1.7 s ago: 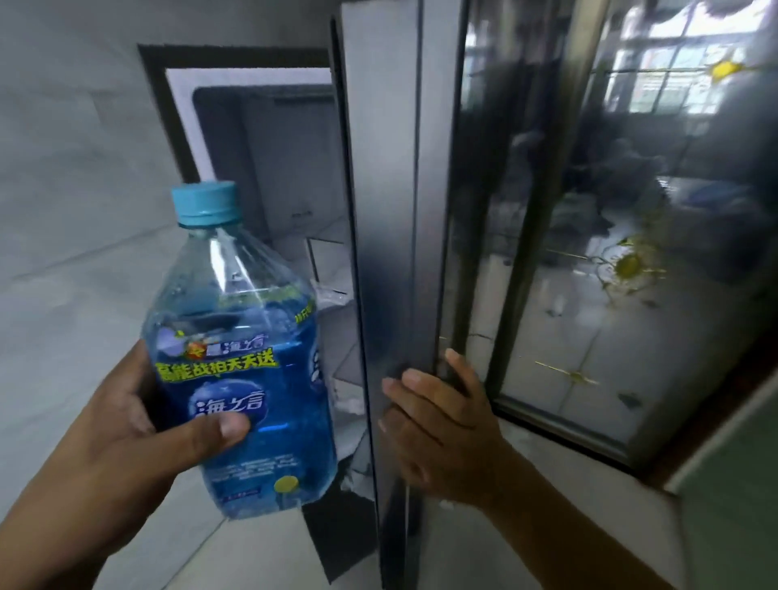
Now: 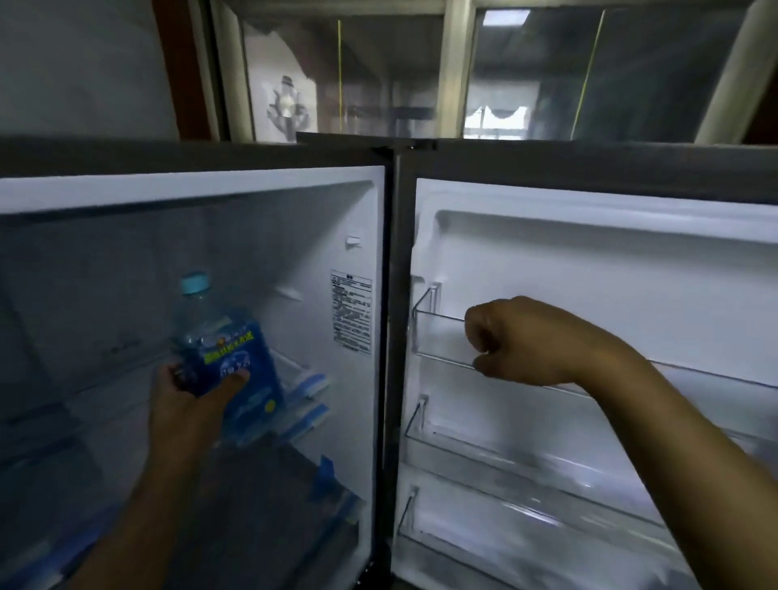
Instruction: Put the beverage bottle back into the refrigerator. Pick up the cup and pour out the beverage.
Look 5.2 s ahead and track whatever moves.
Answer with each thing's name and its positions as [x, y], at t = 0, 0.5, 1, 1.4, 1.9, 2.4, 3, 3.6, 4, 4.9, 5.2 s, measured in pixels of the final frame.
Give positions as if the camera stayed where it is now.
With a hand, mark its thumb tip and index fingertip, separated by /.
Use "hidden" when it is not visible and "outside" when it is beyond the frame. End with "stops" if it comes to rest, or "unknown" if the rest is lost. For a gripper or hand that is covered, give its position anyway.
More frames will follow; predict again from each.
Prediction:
blue beverage bottle: [227, 365] [239, 349] [255, 328] [255, 328] [255, 328] hidden hidden hidden hidden hidden hidden
dark gray refrigerator door: [590, 401] [574, 366] [565, 373] [604, 391] outside hidden outside hidden hidden hidden hidden
right hand: [481, 362]/[490, 352] [502, 354]/[514, 344] [493, 355]/[513, 347] [766, 391]/outside unknown

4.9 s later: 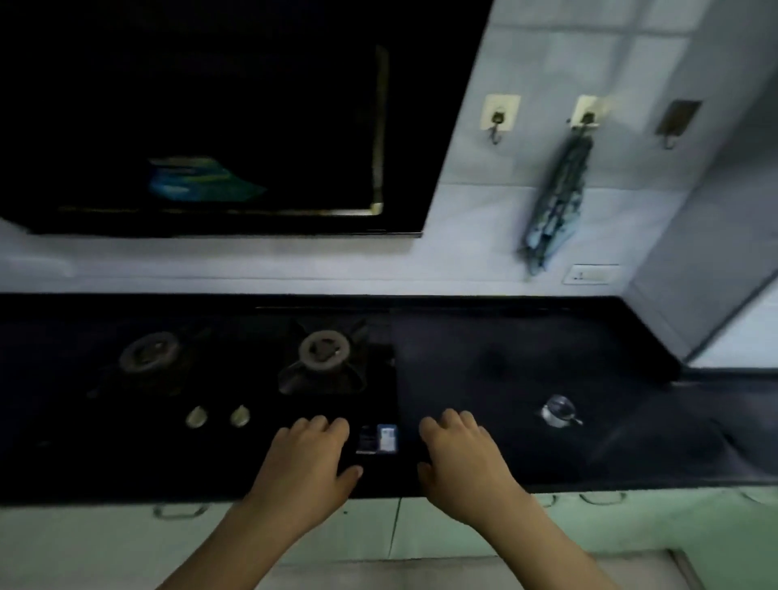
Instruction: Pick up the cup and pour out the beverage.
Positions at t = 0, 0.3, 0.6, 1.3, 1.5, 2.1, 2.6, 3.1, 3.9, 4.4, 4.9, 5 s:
small clear glass cup: [558, 411] [558, 411] [558, 411] [563, 403] [561, 403] [538, 399] [444, 401] [278, 448] outside outside outside outside
left hand: [369, 459]/[352, 437] [468, 421]/[455, 401] [534, 411]/[518, 394] [543, 390]/[542, 413] [536, 384]/[545, 414] [503, 387]/[524, 411] [405, 399]/[433, 413] [231, 452]/[274, 462] outside outside outside outside
right hand: [421, 458]/[424, 435] [516, 434]/[523, 420] [579, 412]/[582, 398] [575, 413]/[578, 424] [573, 418]/[573, 428] [551, 418]/[553, 429] [457, 419]/[461, 429] [309, 463]/[308, 482] outside outside outside outside

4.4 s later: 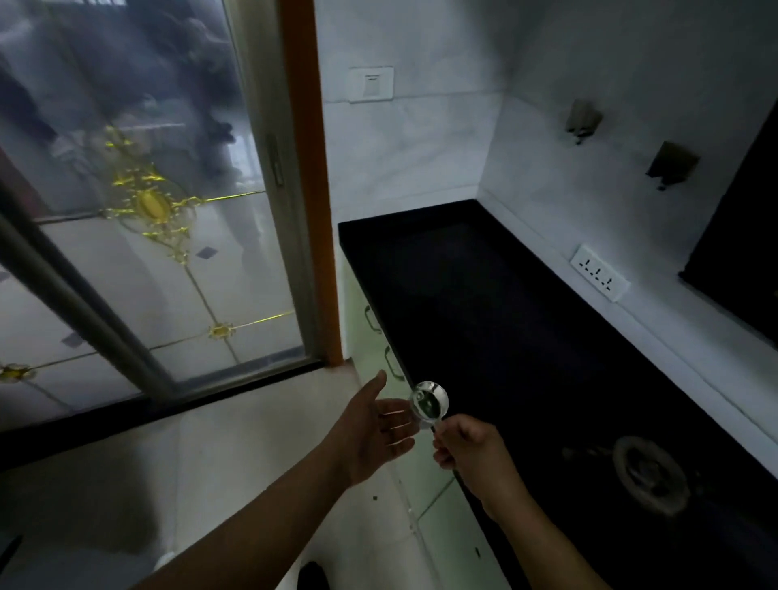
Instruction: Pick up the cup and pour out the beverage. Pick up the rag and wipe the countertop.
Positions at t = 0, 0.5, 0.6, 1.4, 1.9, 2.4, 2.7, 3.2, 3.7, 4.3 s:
small clear glass cup: [428, 403] [414, 305] [415, 298] [415, 283] [412, 274] [415, 270] [417, 268] hidden hidden hidden
left hand: [388, 376]/[412, 409] [395, 297]/[407, 328] [397, 291]/[408, 321] [410, 286]/[410, 310] [413, 288]/[408, 300] [429, 271]/[436, 260] [464, 327]/[480, 314] outside outside unknown
right hand: [441, 430]/[433, 442] [427, 341]/[418, 347] [426, 331]/[418, 336] [418, 322]/[417, 321] [416, 309]/[414, 313] [439, 323]/[455, 326] [472, 385]/[494, 389] outside unknown

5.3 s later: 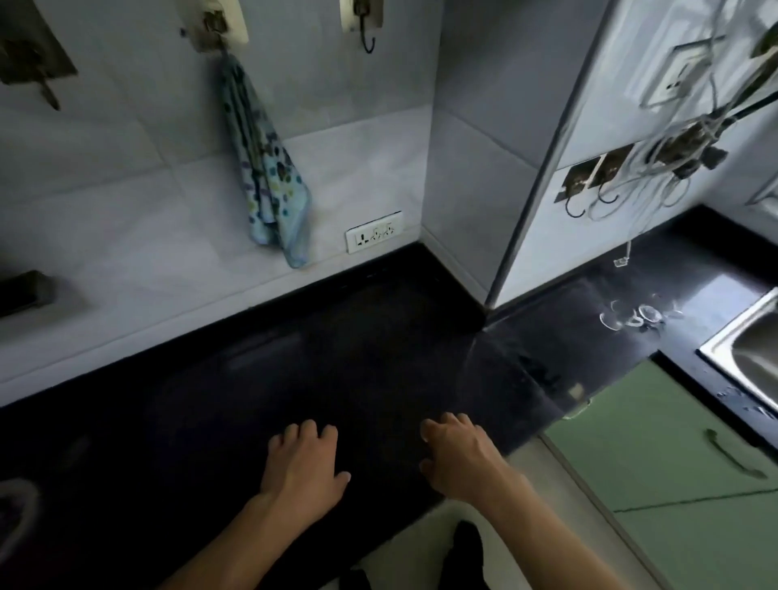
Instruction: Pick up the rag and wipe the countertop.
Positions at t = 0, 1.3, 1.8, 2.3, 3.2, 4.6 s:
light blue dotted rag: [267, 176] [361, 252] [451, 393] [440, 385] [410, 378] [507, 380]
left hand: [352, 466]/[333, 431] [414, 254]/[412, 232] [313, 558]/[263, 555] [262, 544]/[224, 527] [253, 545]/[222, 525] [238, 538]/[194, 539]
right hand: [421, 456]/[423, 431] [458, 290]/[424, 298] [454, 408]/[447, 365] [417, 410]/[432, 376] [425, 392]/[424, 372] [472, 378]/[500, 371]

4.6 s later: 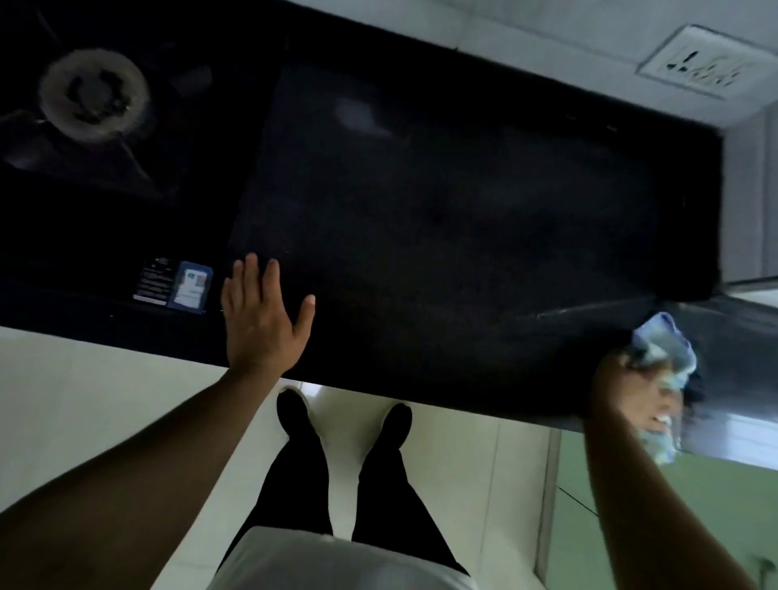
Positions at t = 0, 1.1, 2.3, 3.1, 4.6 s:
light blue dotted rag: [663, 377] [373, 326] [569, 310] outside outside
left hand: [308, 296]/[269, 264] [294, 299]/[266, 274] [523, 322]/[542, 268] unknown
right hand: [638, 348]/[667, 364] [370, 378]/[357, 322] [632, 277]/[643, 259] outside outside

